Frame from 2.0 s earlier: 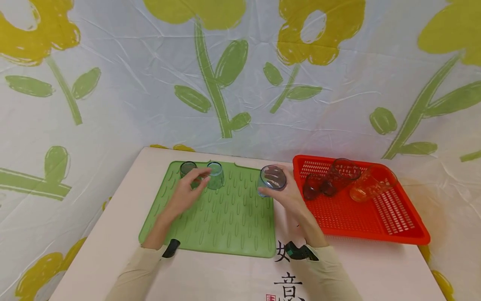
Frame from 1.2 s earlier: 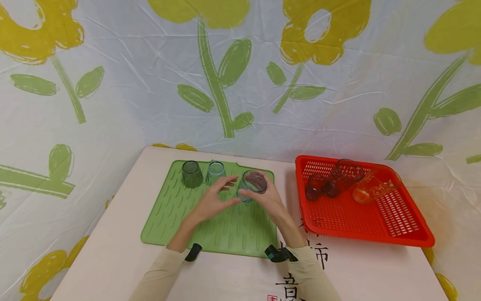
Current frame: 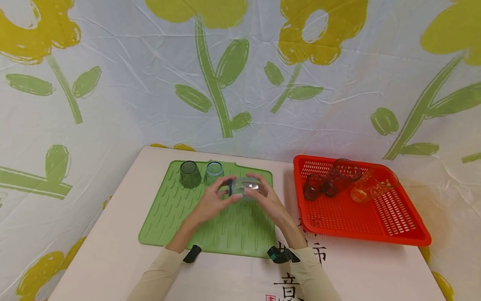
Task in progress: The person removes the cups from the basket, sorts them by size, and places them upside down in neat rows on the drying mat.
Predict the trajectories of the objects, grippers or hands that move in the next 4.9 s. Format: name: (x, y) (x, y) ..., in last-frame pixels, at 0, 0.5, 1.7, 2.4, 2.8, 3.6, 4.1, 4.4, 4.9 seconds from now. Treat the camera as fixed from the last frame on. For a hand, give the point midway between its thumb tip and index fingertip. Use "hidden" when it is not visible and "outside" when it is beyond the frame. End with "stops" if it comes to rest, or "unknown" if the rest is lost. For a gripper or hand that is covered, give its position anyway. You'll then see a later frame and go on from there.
small light-blue glass cup: (244, 188) (240, 191) (246, 185) (244, 176) (241, 173) (237, 175) stops
left hand: (239, 187) (244, 186) (224, 184) (202, 186) (190, 188) (174, 187) (173, 188) (171, 187) (169, 188)
right hand: (248, 183) (240, 197) (241, 183) (240, 173) (238, 170) (233, 172) (234, 174) (236, 175) (243, 174)

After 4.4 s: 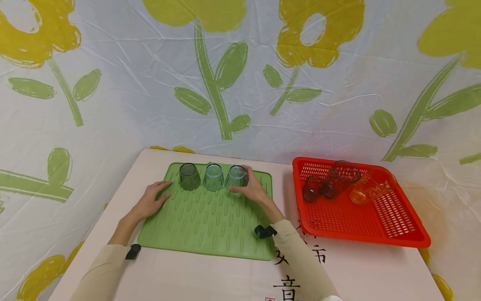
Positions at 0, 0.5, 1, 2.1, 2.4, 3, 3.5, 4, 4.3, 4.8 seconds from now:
small dark-gray glass cup: (312, 189) (312, 189) (312, 189) (312, 189) (312, 189) (312, 189) (309, 188) (308, 187) (311, 186) (317, 180)
right hand: (235, 176) (243, 176) (252, 174) (298, 165) (304, 170) (304, 179) (305, 187) (309, 189) (309, 188) (311, 177)

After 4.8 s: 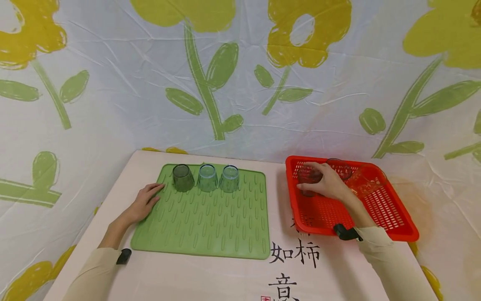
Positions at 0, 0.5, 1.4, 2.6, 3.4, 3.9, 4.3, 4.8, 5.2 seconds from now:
small dark-gray glass cup: (309, 179) (311, 178) (288, 180) (253, 188) (237, 191) (235, 193) (236, 192) (238, 196) (241, 197)
left hand: (161, 192) (161, 192) (165, 191) (211, 193) (236, 196) (235, 195) (232, 190) (243, 194) (244, 194)
right hand: (303, 176) (307, 174) (283, 176) (247, 185) (232, 188) (236, 188) (239, 191) (233, 199) (235, 198)

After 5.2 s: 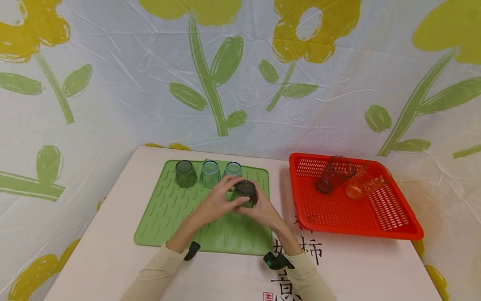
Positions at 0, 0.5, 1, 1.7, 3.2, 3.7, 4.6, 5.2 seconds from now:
small dark-gray glass cup: (244, 194) (256, 185) (259, 179) (256, 176) stops
left hand: (247, 191) (227, 187) (204, 188) (180, 187) (163, 187) stops
right hand: (239, 195) (252, 183) (256, 177) (254, 174) (259, 175) (278, 169) (327, 153) (339, 158)

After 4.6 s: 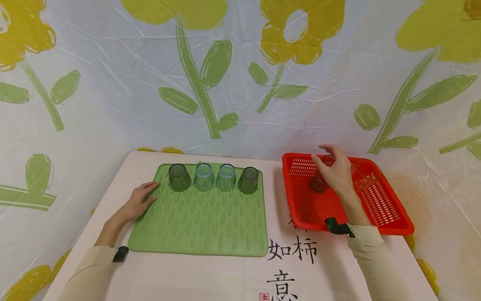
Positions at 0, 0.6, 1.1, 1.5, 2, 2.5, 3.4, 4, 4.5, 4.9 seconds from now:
tall smoky-gray glass tumbler: (323, 176) (323, 176) (327, 173) (326, 173) (326, 171) (323, 171) (312, 167) (293, 172) (274, 180) (259, 184)
left hand: (157, 190) (157, 191) (158, 190) (157, 191) (157, 190) (157, 190) (157, 190) (162, 189) (179, 187) (194, 186)
right hand: (318, 152) (330, 157) (333, 164) (331, 167) (323, 159) (325, 155) (316, 152) (299, 157) (282, 165) (266, 171)

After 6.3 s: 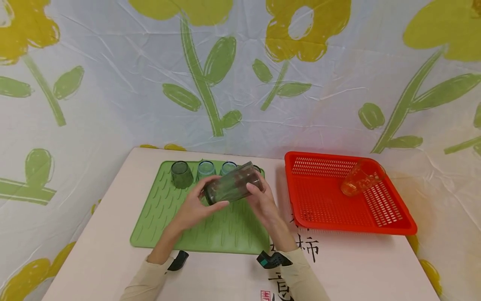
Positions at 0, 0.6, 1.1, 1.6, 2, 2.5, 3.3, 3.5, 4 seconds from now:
tall smoky-gray glass tumbler: (232, 186) (226, 188) (224, 195) (224, 197) (219, 194) (206, 202) (191, 210) stops
left hand: (223, 190) (212, 178) (227, 186) (227, 189) (204, 181) (181, 180) (159, 183) (156, 186) (156, 188)
right hand: (247, 176) (235, 194) (222, 200) (216, 197) (211, 195) (199, 203) (184, 212) (185, 211) (188, 210)

